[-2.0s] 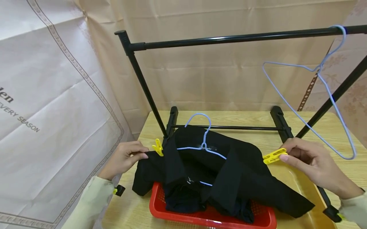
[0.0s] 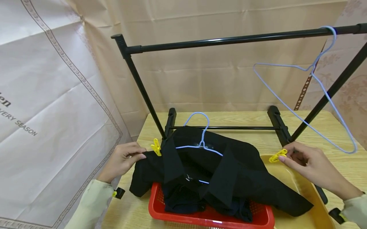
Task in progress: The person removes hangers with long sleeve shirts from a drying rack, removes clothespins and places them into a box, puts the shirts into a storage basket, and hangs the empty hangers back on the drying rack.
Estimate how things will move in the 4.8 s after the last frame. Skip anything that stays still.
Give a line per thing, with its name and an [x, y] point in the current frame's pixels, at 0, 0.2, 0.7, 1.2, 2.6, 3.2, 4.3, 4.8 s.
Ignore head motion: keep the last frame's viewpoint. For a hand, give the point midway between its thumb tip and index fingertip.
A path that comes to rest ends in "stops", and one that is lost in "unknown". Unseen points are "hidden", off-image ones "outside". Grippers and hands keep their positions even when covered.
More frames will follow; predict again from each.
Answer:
yellow clothespin: [278, 156] [279, 158] [281, 161] [286, 165] [288, 171] [286, 177] [281, 181] [281, 181]
right hand: [281, 157] [281, 159] [283, 162] [288, 165] [287, 172] [285, 176] [285, 177] [285, 171]

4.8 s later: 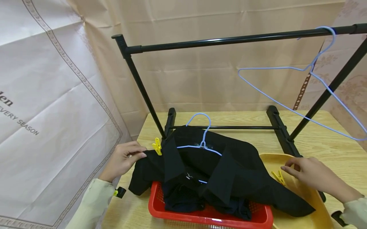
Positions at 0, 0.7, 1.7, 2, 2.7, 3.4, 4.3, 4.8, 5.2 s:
black long sleeve shirt: [213, 172] [213, 172] [214, 173] [214, 173] [215, 174] [215, 174] [213, 182] [213, 187] [213, 188]
right hand: [283, 169] [282, 160] [272, 161] [264, 165] [248, 165] [231, 168] [206, 171] [192, 171] [181, 168]

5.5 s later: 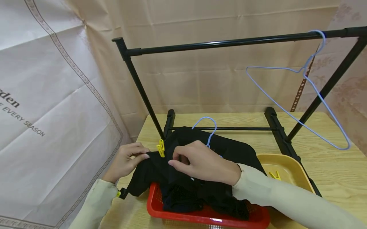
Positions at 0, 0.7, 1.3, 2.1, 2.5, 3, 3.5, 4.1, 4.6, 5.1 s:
yellow clothespin: [161, 148] [161, 148] [161, 151] [161, 150] [161, 148] [162, 150] [160, 150] [158, 150] [159, 153] [165, 158]
right hand: [172, 164] [163, 155] [157, 152] [157, 153] [157, 147] [160, 152] [159, 153] [158, 153] [158, 157] [163, 162]

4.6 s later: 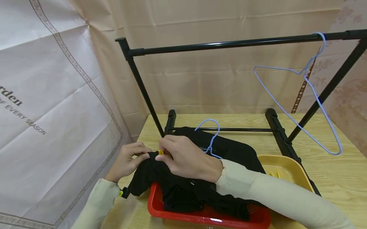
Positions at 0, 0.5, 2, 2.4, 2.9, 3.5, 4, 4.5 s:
yellow clothespin: [161, 153] [167, 158] [181, 159] [184, 160] [189, 160] [197, 159] [207, 159] [218, 158]
black long sleeve shirt: [208, 186] [210, 186] [210, 184] [210, 185] [210, 182] [210, 178] [212, 176] [213, 175]
right hand: [160, 157] [164, 162] [180, 158] [183, 159] [187, 160] [196, 157] [207, 158] [218, 157]

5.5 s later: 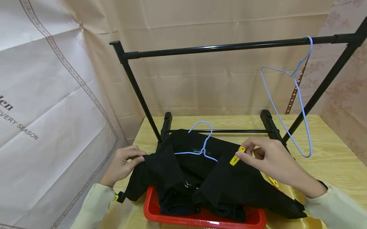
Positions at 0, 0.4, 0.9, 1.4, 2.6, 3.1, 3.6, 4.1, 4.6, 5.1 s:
yellow clothespin: [237, 156] [248, 156] [260, 161] [268, 165] [275, 175] [270, 177] [270, 177] hidden hidden hidden
right hand: [239, 155] [249, 154] [261, 158] [268, 161] [275, 175] [276, 177] [274, 175] [256, 166] [243, 179] [242, 176]

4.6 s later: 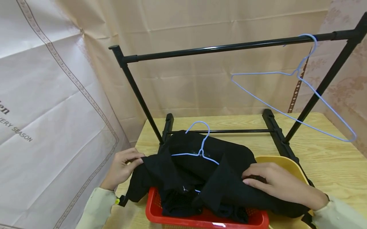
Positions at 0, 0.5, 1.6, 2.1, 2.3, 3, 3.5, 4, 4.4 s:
black long sleeve shirt: [212, 178] [210, 176] [207, 173] [205, 173] [206, 172] [206, 172] [205, 173] [205, 172] [203, 167]
light blue wire hanger: [201, 152] [199, 148] [192, 148] [182, 152] [183, 152] [165, 147] [164, 143] [160, 148] [165, 141]
left hand: [145, 160] [144, 159] [155, 158] [171, 155] [171, 155] [151, 151] [155, 150] [148, 151] [157, 149]
right hand: [243, 181] [242, 177] [239, 173] [231, 174] [231, 173] [247, 157] [239, 163] [246, 158] [241, 156]

